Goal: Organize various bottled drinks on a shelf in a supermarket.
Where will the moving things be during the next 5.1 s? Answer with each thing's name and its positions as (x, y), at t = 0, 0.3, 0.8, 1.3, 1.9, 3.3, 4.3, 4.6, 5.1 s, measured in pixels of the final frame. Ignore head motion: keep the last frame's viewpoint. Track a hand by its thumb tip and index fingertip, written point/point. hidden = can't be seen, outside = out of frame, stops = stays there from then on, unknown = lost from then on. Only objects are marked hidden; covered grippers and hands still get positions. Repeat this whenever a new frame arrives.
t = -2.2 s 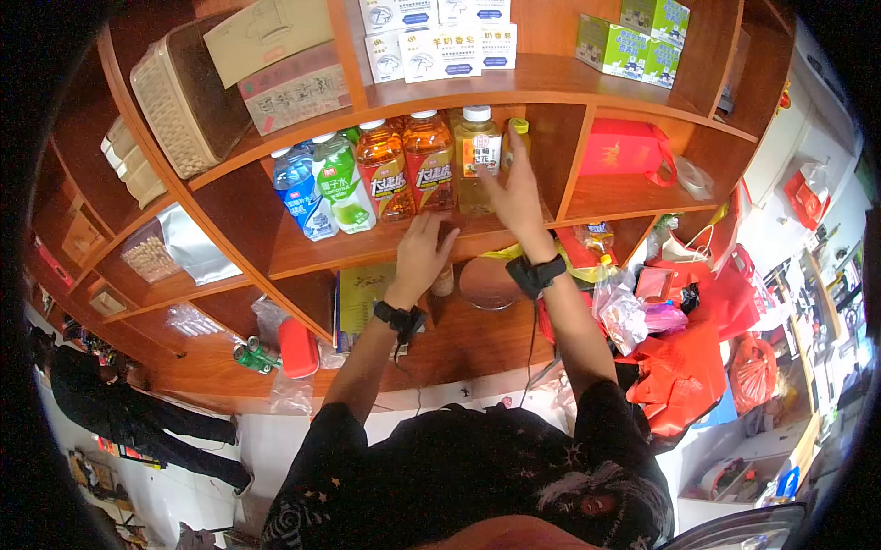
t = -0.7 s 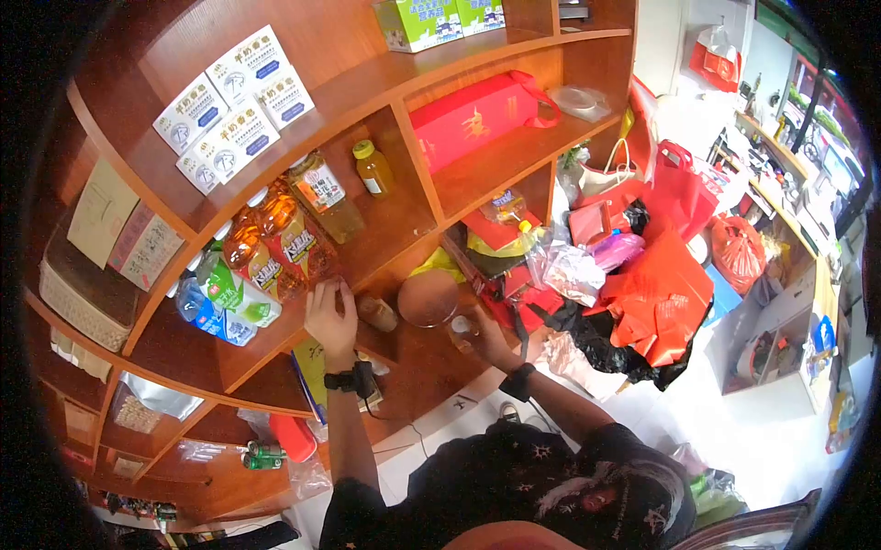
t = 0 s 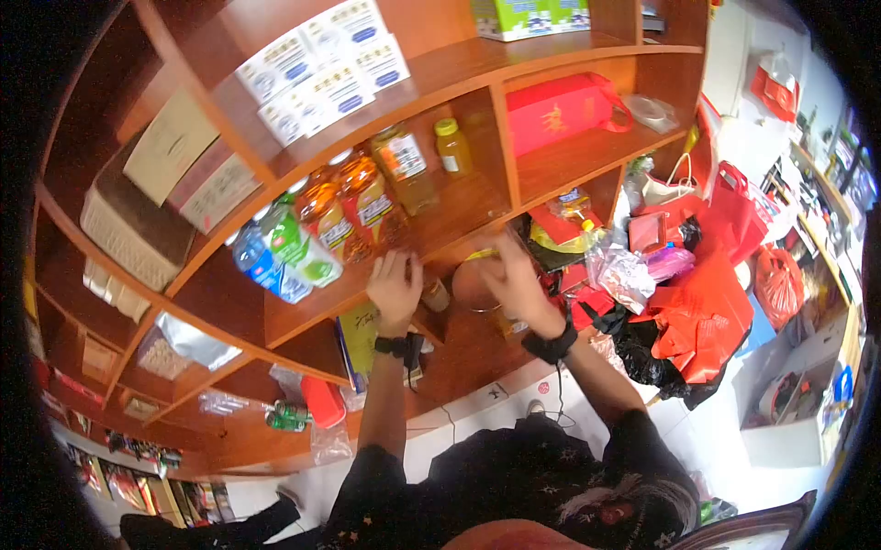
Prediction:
pale yellow drink bottle with white cap: (406, 168) (406, 168) (400, 173) (407, 178) (440, 223) (509, 341) (513, 317) stops
left hand: (412, 257)/(410, 258) (407, 258)/(403, 258) (407, 261)/(403, 255) (391, 180)/(364, 138) (450, 242)/(418, 200) (515, 345)/(517, 333) (416, 235)/(411, 224) (401, 159)/(391, 142) (387, 181)/(374, 144)
right hand: (478, 265)/(479, 240) (390, 129)/(391, 112) (386, 132)/(395, 117) (399, 167)/(393, 128) (465, 234)/(456, 192) (517, 346)/(522, 309) (433, 173)/(423, 151) (398, 146)/(387, 121) (423, 163)/(406, 132)

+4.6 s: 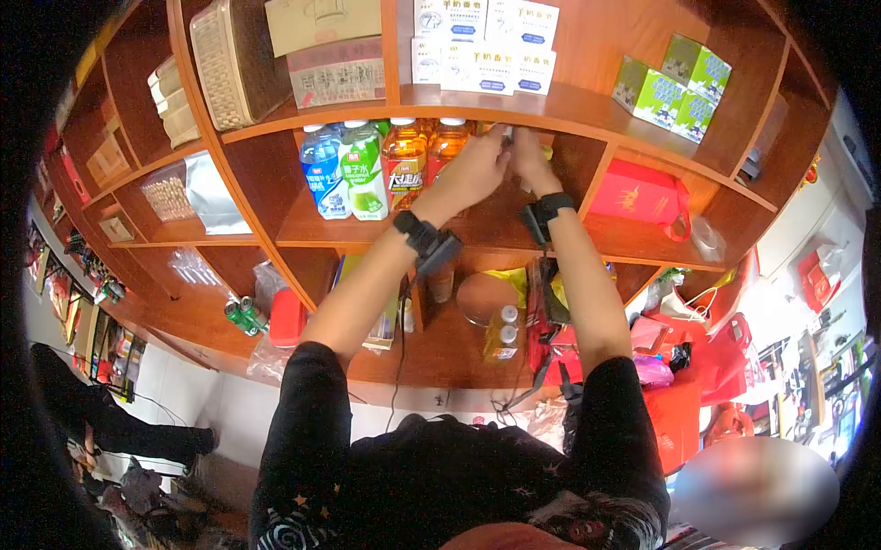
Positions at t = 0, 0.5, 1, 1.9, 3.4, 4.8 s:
pale yellow drink bottle with white cap: (505, 142) (500, 165) (519, 241) (474, 315) hidden (475, 321)
amber tea bottle with red label: (447, 148) (447, 148) (447, 148) (447, 148) (446, 310) (445, 323)
left hand: (506, 157)/(505, 138) (482, 166)/(490, 131) (502, 263)/(501, 217) (472, 318)/(471, 300) (441, 328)/(431, 278) (386, 214)/(382, 187)
right hand: (498, 144)/(501, 119) (513, 171)/(515, 138) (542, 263)/(551, 217) (476, 315)/(477, 291) (441, 309)/(457, 283) (405, 161)/(421, 147)

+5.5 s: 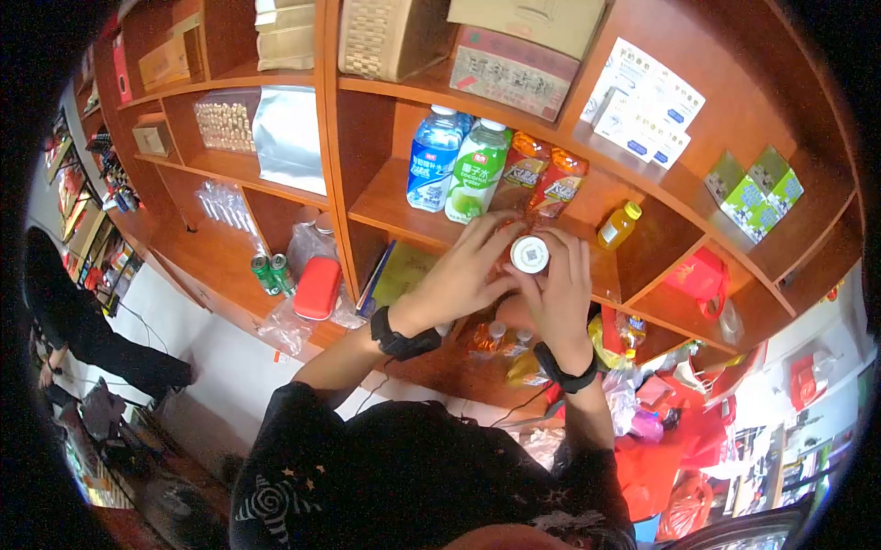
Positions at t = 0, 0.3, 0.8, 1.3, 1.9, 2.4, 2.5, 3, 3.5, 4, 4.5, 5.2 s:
amber tea bottle with orange-brown label: (520, 257) (508, 303) (458, 346) (449, 328) stops
amber tea bottle with red label: (557, 184) (557, 184) (557, 184) (557, 184) (557, 184) (564, 191) (573, 195) (578, 216) (542, 320) (479, 369) (481, 361) (485, 355)
left hand: (514, 278)/(523, 222) (494, 322)/(508, 269) (459, 355)/(464, 330) (455, 335)/(455, 315) (467, 282)/(471, 266) (547, 224)/(550, 197) (551, 215)/(557, 181) (575, 222)/(579, 190) (527, 340)/(538, 292) (496, 379)/(500, 355) (485, 374)/(492, 349) (481, 363)/(489, 328)
right hand: (512, 266)/(538, 231) (500, 316)/(525, 278) (455, 346)/(468, 332) (451, 329)/(462, 317) (530, 234)/(539, 223) (575, 153)/(588, 143) (574, 164)/(585, 152) (574, 212)/(595, 200) (532, 323)/(560, 300) (468, 375)/(485, 359) (475, 368)/(491, 351) (485, 362)/(495, 342)

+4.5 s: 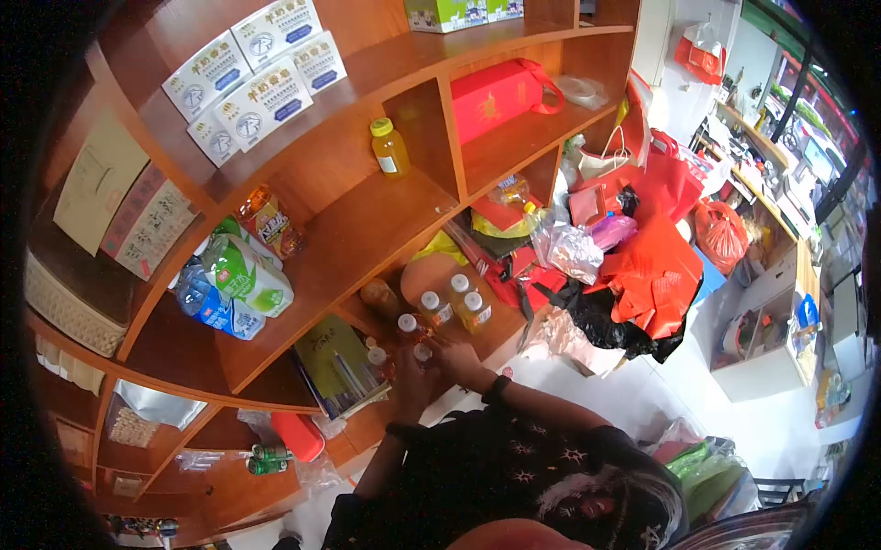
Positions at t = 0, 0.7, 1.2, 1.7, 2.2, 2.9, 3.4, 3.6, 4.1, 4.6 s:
amber tea bottle with orange-brown label: (271, 223) (271, 223) (271, 223) (270, 201) (274, 236) (381, 380) (406, 395) (403, 386) (401, 383) (402, 391)
left hand: (436, 368)/(417, 346) (427, 359)/(401, 332) (304, 305)/(296, 290) (249, 187)/(244, 189) (276, 235)/(258, 233) (378, 387)/(357, 377) (409, 399)/(391, 379) (403, 389)/(387, 373) (399, 386)/(385, 372) (364, 400)/(360, 385)
right hand: (430, 365)/(425, 340) (430, 354)/(418, 334) (314, 270)/(313, 249) (252, 185)/(247, 168) (284, 245)/(266, 214) (382, 395)/(358, 364) (404, 402)/(389, 381) (401, 390)/(383, 369) (397, 392)/(384, 371) (376, 391)/(365, 370)

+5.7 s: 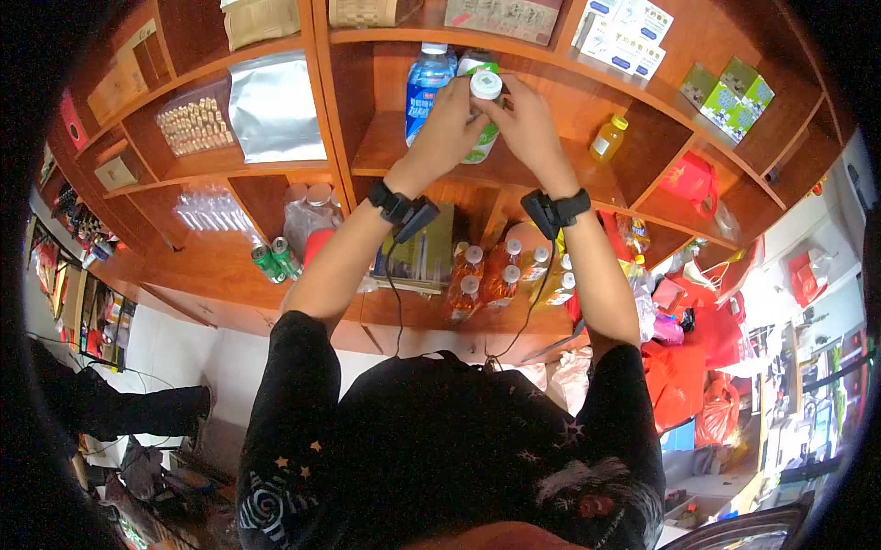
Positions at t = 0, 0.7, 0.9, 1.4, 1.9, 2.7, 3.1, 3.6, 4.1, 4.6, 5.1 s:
green and white coconut water bottle: (480, 121) (428, 278) (432, 290) (431, 302) stops
green and white coconut water bottle: (472, 63) (472, 63) (472, 63) (472, 63) (477, 92) (493, 99) (507, 121) (397, 220) (403, 278) (403, 301) (400, 292)
left hand: (489, 112)/(482, 83) (430, 272)/(424, 252) (433, 287)/(429, 267) (440, 295)/(435, 269) (481, 108)/(469, 90) (505, 57)/(498, 48) (515, 93)/(495, 86) (405, 229)/(395, 217) (403, 281)/(399, 261) (406, 298)/(409, 269) (407, 297)/(406, 267)
right hand: (475, 101)/(488, 82) (423, 264)/(434, 248) (427, 281)/(434, 265) (434, 272)/(439, 253) (475, 59)/(487, 53) (497, 63)/(501, 48) (499, 112)/(510, 92) (404, 240)/(409, 214) (410, 276)/(408, 260) (410, 276)/(406, 258) (428, 276)/(412, 255)

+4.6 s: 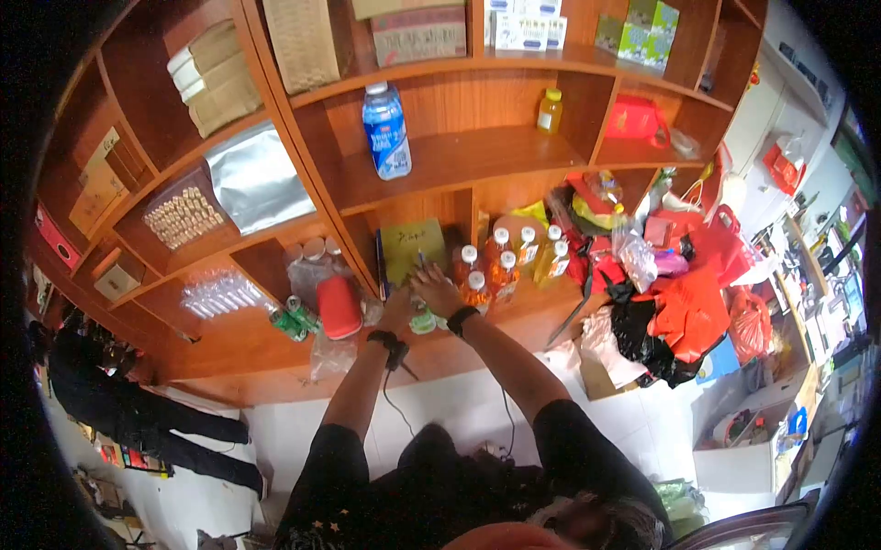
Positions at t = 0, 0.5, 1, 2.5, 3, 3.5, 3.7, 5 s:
blue sports drink bottle: (387, 133) (387, 133) (387, 133) (387, 133) (387, 133) (387, 133) (387, 133) (358, 296)
left hand: (422, 313)/(416, 287) (423, 312)/(413, 286) (423, 314)/(403, 280) (425, 308)/(406, 284) (427, 314)/(408, 281) (405, 286)/(385, 258) (384, 227)/(372, 207) (370, 299)/(353, 277)
right hand: (419, 290)/(411, 276) (435, 285)/(414, 271) (435, 289)/(431, 281) (433, 291)/(422, 285) (433, 293)/(432, 288) (426, 292)/(423, 268) (425, 204)/(429, 188) (359, 293)/(360, 275)

